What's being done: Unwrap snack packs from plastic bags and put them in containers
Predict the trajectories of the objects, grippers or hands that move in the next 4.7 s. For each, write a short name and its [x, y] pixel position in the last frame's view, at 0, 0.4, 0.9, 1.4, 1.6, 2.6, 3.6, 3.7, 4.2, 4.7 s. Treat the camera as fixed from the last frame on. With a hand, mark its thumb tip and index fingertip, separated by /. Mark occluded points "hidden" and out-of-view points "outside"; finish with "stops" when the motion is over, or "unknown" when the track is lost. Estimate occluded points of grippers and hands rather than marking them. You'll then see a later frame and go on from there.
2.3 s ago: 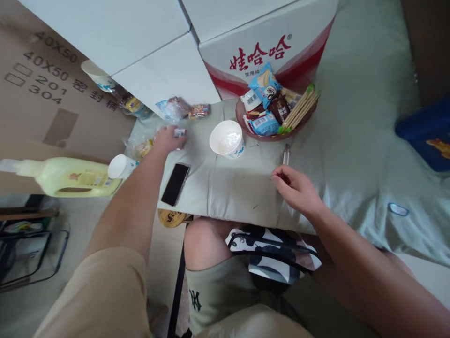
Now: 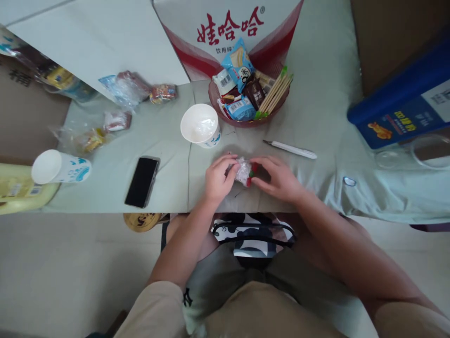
red and white snack pack: [244, 171] [247, 176] [227, 171] [236, 173] [234, 174] [239, 178] [241, 117] [241, 105] stops
clear plastic wrapping: [243, 171] [247, 176] [230, 172] [239, 174] [238, 178] [237, 193] [202, 206] [209, 218] [233, 218] [237, 194]
left hand: [238, 164]/[240, 166] [253, 182]/[245, 166] [202, 153]/[201, 157] [213, 173]/[215, 166] [213, 179]/[217, 177] [225, 184]/[224, 185] [200, 168]/[200, 172] [203, 176]/[202, 180] [219, 202]/[221, 178] [204, 164]/[208, 162]
right hand: [252, 177]/[247, 163] [253, 176]/[246, 167] [258, 176]/[246, 174] [263, 173]/[259, 159] [267, 176]/[263, 180] [247, 195]/[242, 193] unknown

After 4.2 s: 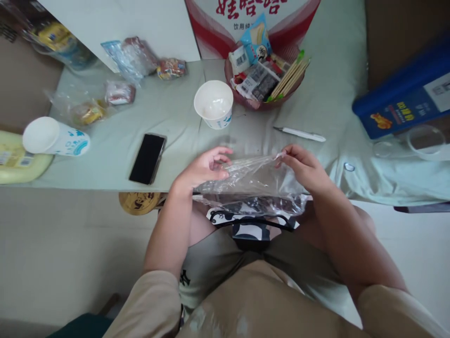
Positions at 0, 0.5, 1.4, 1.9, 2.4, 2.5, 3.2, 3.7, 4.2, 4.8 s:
clear plastic wrapping: [250, 185] [254, 160] [254, 162] [264, 157] [282, 209] [274, 193] [278, 146] [273, 150] [268, 153] [272, 155]
left hand: [230, 176]/[231, 155] [218, 137]/[219, 139] [215, 148]/[204, 133] [217, 137]/[213, 145] [254, 142]/[251, 154] [246, 124]/[256, 141] [257, 138]/[252, 138] [262, 144]/[255, 146] [264, 149]/[255, 146] [267, 155]/[261, 148]
right hand: [277, 154]/[280, 158] [286, 148]/[294, 129] [305, 141]/[302, 135] [319, 141]/[314, 153] [265, 184]/[261, 180] [260, 176]/[263, 177] [285, 139]/[286, 143] [277, 146]/[278, 149] [275, 148]/[277, 151] [280, 145]/[280, 147]

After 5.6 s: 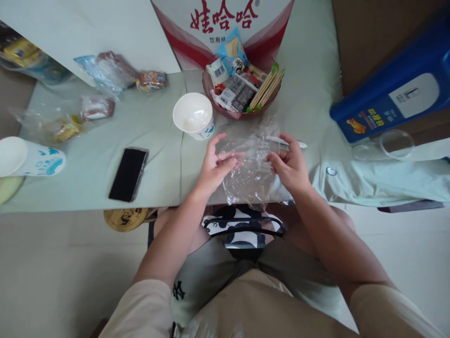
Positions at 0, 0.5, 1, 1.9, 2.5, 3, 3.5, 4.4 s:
clear plastic wrapping: [252, 161] [247, 169] [252, 182] [255, 156] [257, 147] [249, 160] [250, 165] [249, 168]
left hand: [241, 161]/[229, 136] [236, 164]/[237, 151] [242, 162]/[235, 168] [241, 163]/[234, 155] [231, 153]/[223, 153] [244, 165]/[241, 160] [233, 164]/[233, 159] [252, 169]/[252, 170]
right hand: [266, 153]/[272, 139] [265, 162]/[261, 156] [269, 163]/[270, 162] [272, 156]/[272, 152] [274, 148]/[278, 149] [261, 160]/[264, 159] [266, 159]/[270, 156] [252, 166]/[258, 157]

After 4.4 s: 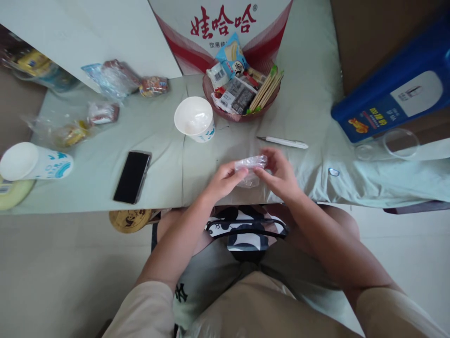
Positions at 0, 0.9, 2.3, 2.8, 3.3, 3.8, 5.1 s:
clear plastic wrapping: [250, 169] [194, 124] hidden hidden hidden hidden hidden
white utility knife: [284, 142] [284, 142] [283, 143] [279, 136] [259, 151] [292, 146] [297, 146]
yellow and brown snack pack: [153, 86] [153, 86] [234, 148] [235, 145] [235, 149] [234, 147] [257, 165]
clear plastic wrapping: [153, 86] [153, 86] [234, 147] [236, 145] [237, 149] [235, 147] [258, 163]
left hand: [252, 170]/[253, 171] [195, 104]/[192, 101] [234, 157]/[235, 136] [236, 155]/[230, 136] [234, 158]/[230, 138] [231, 156]/[231, 139] [247, 160]/[248, 159]
right hand: [253, 168]/[259, 159] [263, 166]/[259, 170] [291, 150]/[289, 139] [285, 143]/[280, 142] [274, 154]/[265, 151] [297, 153]/[291, 139] [282, 165]/[273, 164]

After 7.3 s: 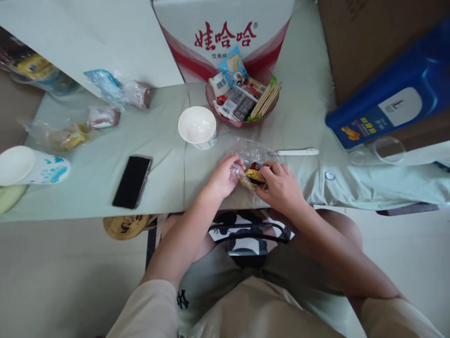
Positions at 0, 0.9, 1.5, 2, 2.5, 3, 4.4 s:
yellow and brown snack pack: [255, 176] [298, 51] [260, 69] stops
left hand: [242, 153]/[236, 159] [229, 152]/[224, 158] [229, 158]/[220, 164] [222, 186]/[221, 164] [212, 175]/[210, 150] [270, 198]/[263, 181] [279, 204]/[270, 206]
right hand: [257, 185]/[258, 177] [275, 68]/[291, 55] [259, 175]/[262, 152] [281, 166]/[289, 172] [292, 142]/[296, 143] [284, 157]/[290, 151] [272, 171]/[279, 146]

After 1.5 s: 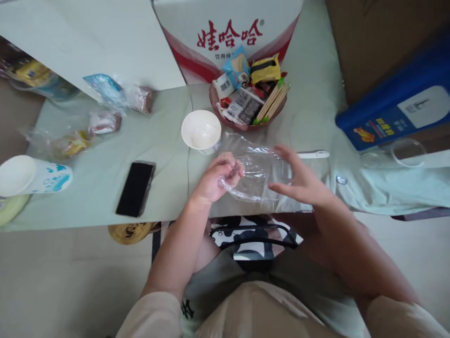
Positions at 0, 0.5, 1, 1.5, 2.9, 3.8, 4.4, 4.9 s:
clear plastic wrapping: [253, 169] [261, 172] [264, 155] [259, 164] [259, 166] [269, 160] [268, 176] [267, 168]
left hand: [239, 167]/[229, 171] [230, 193]/[228, 170] [220, 182]/[217, 157] [281, 206]/[274, 188] [291, 211]/[281, 213] [237, 169]/[227, 143] [243, 169]/[233, 151] [222, 153]/[214, 151]
right hand: [270, 182]/[271, 157] [294, 173]/[301, 178] [305, 147]/[308, 147] [296, 163]/[301, 155] [282, 176]/[288, 150] [307, 166]/[307, 169] [319, 157]/[319, 157] [326, 155]/[322, 152]

